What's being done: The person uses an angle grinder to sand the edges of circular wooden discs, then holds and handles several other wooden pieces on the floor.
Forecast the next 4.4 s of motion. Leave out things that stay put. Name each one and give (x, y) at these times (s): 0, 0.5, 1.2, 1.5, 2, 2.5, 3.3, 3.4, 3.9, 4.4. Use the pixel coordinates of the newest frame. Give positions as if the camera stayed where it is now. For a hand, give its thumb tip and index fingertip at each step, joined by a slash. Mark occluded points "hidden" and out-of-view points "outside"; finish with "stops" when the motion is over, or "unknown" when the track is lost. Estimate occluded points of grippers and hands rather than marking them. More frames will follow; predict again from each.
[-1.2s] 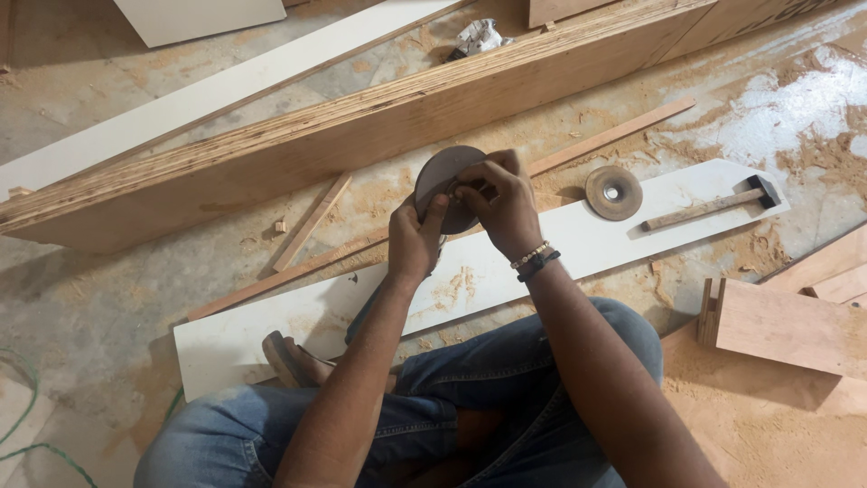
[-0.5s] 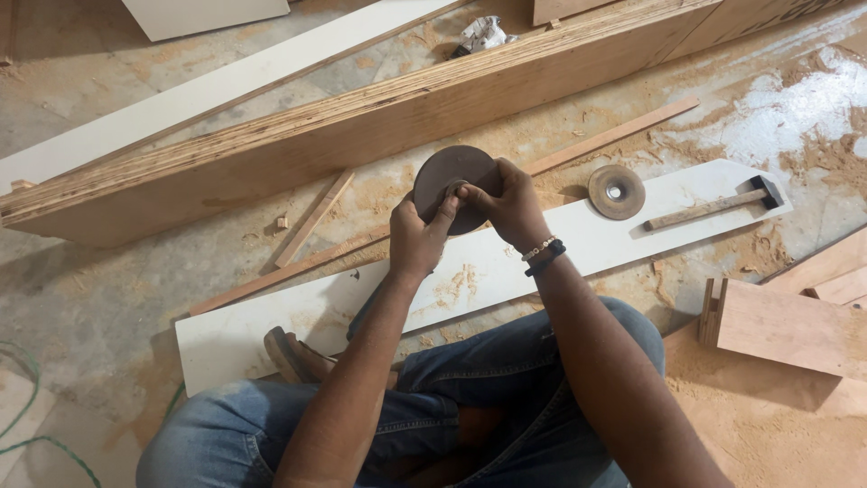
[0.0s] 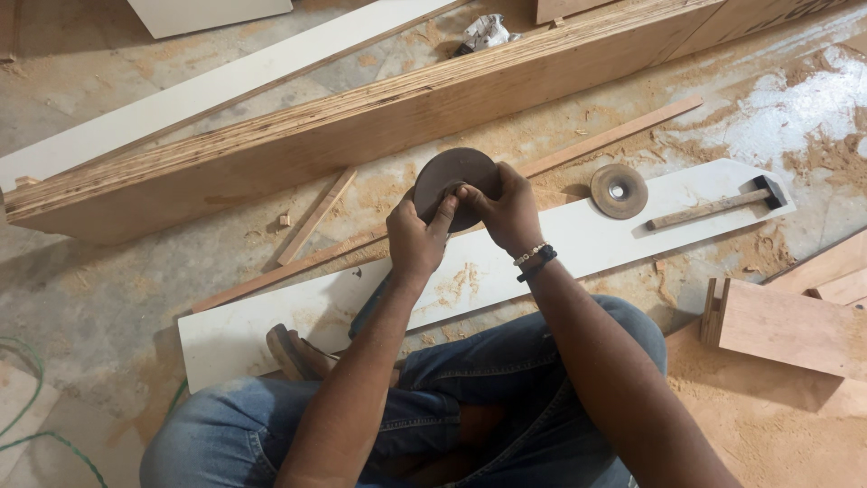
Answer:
dark sanding disc with blue backing pad: (458, 190) (465, 190) (462, 183) (457, 187) (461, 196) (456, 194) (431, 215) (426, 233) (438, 204) (468, 200)
left hand: (457, 195)/(439, 194) (454, 197)/(444, 169) (454, 195)/(427, 175) (454, 189)/(428, 172) (447, 193)/(432, 183) (445, 192)/(419, 178) (440, 203)/(424, 189) (434, 204)/(418, 186) (440, 203)/(419, 177) (457, 199)/(431, 178)
right hand: (460, 190)/(476, 183) (471, 194)/(477, 171) (470, 193)/(487, 176) (465, 188)/(476, 179) (472, 187)/(468, 179) (464, 188)/(472, 181) (377, 180)/(371, 157) (336, 185)/(332, 163) (389, 197)/(383, 179) (468, 197)/(478, 184)

